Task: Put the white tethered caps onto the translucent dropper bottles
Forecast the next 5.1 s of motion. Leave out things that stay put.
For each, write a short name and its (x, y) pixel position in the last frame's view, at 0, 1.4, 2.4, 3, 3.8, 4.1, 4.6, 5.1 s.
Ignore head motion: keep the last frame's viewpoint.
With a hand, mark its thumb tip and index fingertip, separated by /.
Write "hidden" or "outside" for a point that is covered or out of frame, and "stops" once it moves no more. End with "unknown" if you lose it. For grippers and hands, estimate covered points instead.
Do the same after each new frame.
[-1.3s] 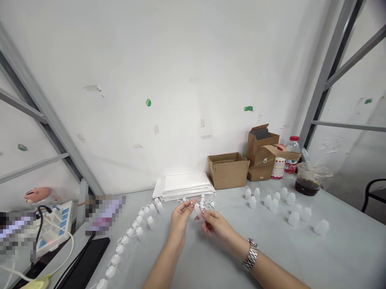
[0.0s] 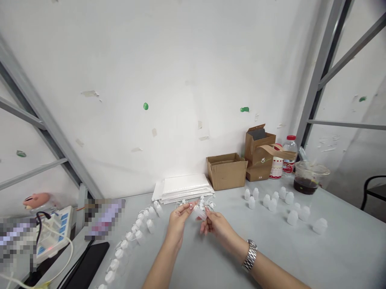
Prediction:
left hand: (194, 205)/(196, 202) (198, 209)/(197, 213) (185, 201)/(185, 196) (188, 201)/(187, 198) (189, 202)/(188, 201) (187, 203)/(188, 200) stops
right hand: (204, 206)/(200, 218) (206, 206)/(209, 212) (202, 217)/(203, 216) stops

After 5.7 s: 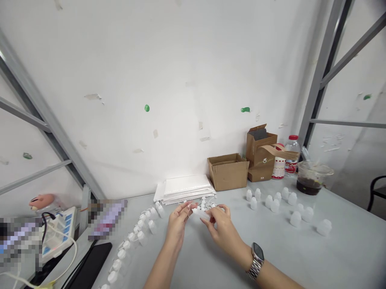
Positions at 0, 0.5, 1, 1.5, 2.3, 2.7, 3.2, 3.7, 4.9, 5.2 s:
translucent dropper bottle: (204, 215) (200, 216) hidden hidden (162, 221) stops
white tethered cap: (195, 210) (194, 212) hidden hidden (161, 217) stops
translucent dropper bottle: (253, 204) (253, 204) (253, 204) (253, 204) (252, 201) (248, 202) (217, 209) (212, 213) (202, 215) (200, 214)
white plastic tether strap: hidden hidden hidden hidden hidden hidden (188, 208) (185, 206) (199, 208) (197, 208)
left hand: (192, 204)/(192, 202) (183, 199)/(184, 195) (171, 202)/(174, 197) (169, 202)/(172, 196) (209, 221)/(207, 213) (200, 214)/(202, 206) (188, 212)/(189, 204) (187, 207)/(186, 209) (198, 207)/(201, 206) (194, 205)/(199, 207)

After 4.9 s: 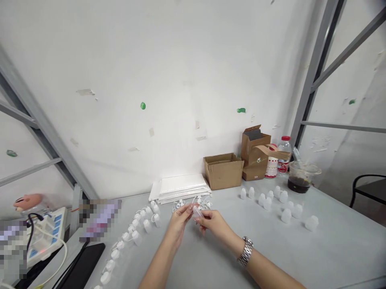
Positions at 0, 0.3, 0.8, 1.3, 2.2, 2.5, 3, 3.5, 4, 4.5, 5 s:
right hand: (193, 217)/(198, 224) (196, 219)/(195, 226) (192, 218)/(195, 219) (195, 215)/(195, 225) (195, 215)/(195, 220) (197, 214)/(198, 227) (199, 212)/(196, 220) (196, 211)/(195, 219) (197, 211)/(195, 204) (193, 215)/(192, 221) (194, 219)/(193, 229)

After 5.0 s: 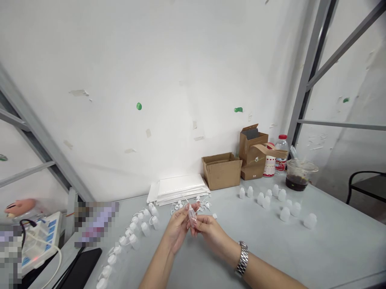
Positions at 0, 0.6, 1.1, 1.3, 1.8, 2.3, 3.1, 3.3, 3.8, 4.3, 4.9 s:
translucent dropper bottle: (192, 214) (193, 218) (191, 214) (192, 216) (194, 215) (194, 213) (195, 213) (195, 214) (194, 214) (194, 212) (211, 201)
white plastic tether strap: (189, 207) (190, 212) (188, 207) (190, 209) (191, 207) (191, 206) (190, 207) (190, 207) (192, 208) (191, 204) (212, 184)
left hand: (190, 205)/(196, 205) (190, 208)/(195, 209) (187, 204)/(195, 205) (189, 206)/(194, 205) (189, 206)/(195, 204) (190, 206)/(194, 203) (191, 206)/(196, 202) (192, 207)/(195, 202) (192, 206)/(197, 203) (188, 203)/(196, 200) (185, 207)/(185, 205)
right hand: (192, 220)/(191, 231) (191, 222)/(195, 234) (195, 217)/(191, 228) (194, 219)/(192, 229) (198, 213)/(194, 223) (196, 213)/(196, 220) (197, 213)/(196, 221) (198, 212)/(195, 221) (193, 216)/(193, 227) (196, 212)/(192, 224) (210, 197)/(205, 204)

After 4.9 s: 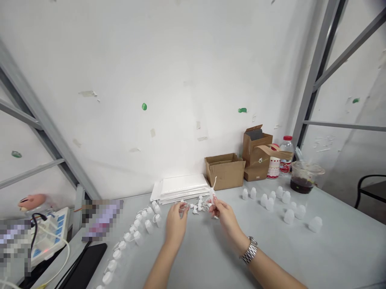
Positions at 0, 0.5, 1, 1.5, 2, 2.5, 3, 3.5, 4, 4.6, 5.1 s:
translucent dropper bottle: (213, 201) (207, 207) (198, 214) (198, 215) (199, 212) (197, 212) (199, 213) (198, 212) (198, 210) (202, 207) (200, 209)
white plastic tether strap: (215, 184) (204, 200) (191, 207) (186, 211) (195, 203) hidden hidden hidden hidden hidden (195, 201)
white dropper cap: hidden (190, 211) (190, 206) (193, 209) (192, 207) (191, 207) (193, 208) (193, 208) (191, 205) (195, 206) (193, 203)
left hand: (188, 206)/(187, 204) (191, 214)/(195, 212) (190, 205)/(189, 203) (193, 207)/(192, 205) (191, 205)/(192, 203) (191, 204)/(191, 203) (192, 206)/(192, 206) (191, 205)/(191, 204) (190, 204)/(189, 204) (195, 208)/(196, 212) (193, 205)/(195, 199)
right hand: (212, 197)/(208, 204) (206, 201)/(203, 208) (195, 219)/(197, 220) (195, 222)/(200, 222) (202, 207)/(199, 216) (201, 207)/(196, 222) (201, 209)/(198, 221) (197, 215)/(200, 219) (199, 212)/(199, 216) (206, 201)/(203, 214) (207, 202)/(201, 220)

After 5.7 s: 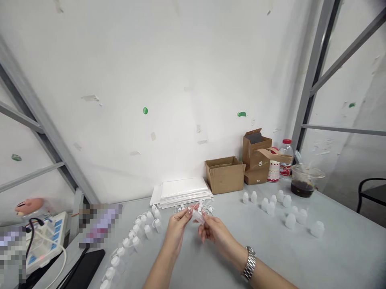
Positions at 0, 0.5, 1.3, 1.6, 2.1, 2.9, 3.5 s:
translucent dropper bottle: (198, 217) (199, 217) (201, 211) (203, 211) (197, 220) stops
white plastic tether strap: hidden hidden (196, 205) (191, 211) (184, 221) stops
white dropper cap: (193, 212) (194, 212) (197, 205) (197, 204) (188, 217) stops
left hand: (193, 209)/(196, 204) (192, 211)/(194, 206) (199, 217)/(195, 196) (187, 206)/(188, 194) (181, 207)/(184, 199) (185, 209)/(187, 204) (184, 208)/(189, 198)
right hand: (203, 210)/(199, 225) (198, 216)/(198, 224) (205, 211)/(204, 221) (204, 210)/(201, 209) (197, 222)/(195, 219) stops

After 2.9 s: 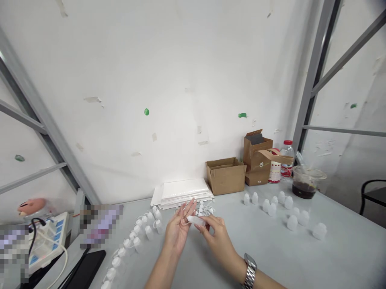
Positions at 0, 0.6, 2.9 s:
translucent dropper bottle: (198, 221) (199, 222) (140, 264)
white dropper cap: (189, 218) (190, 218) (138, 256)
left hand: (185, 210)/(187, 205) (185, 209)/(189, 199) (194, 219)/(196, 211)
right hand: (197, 224)/(195, 220) (197, 225)/(194, 221) (138, 276)/(150, 252)

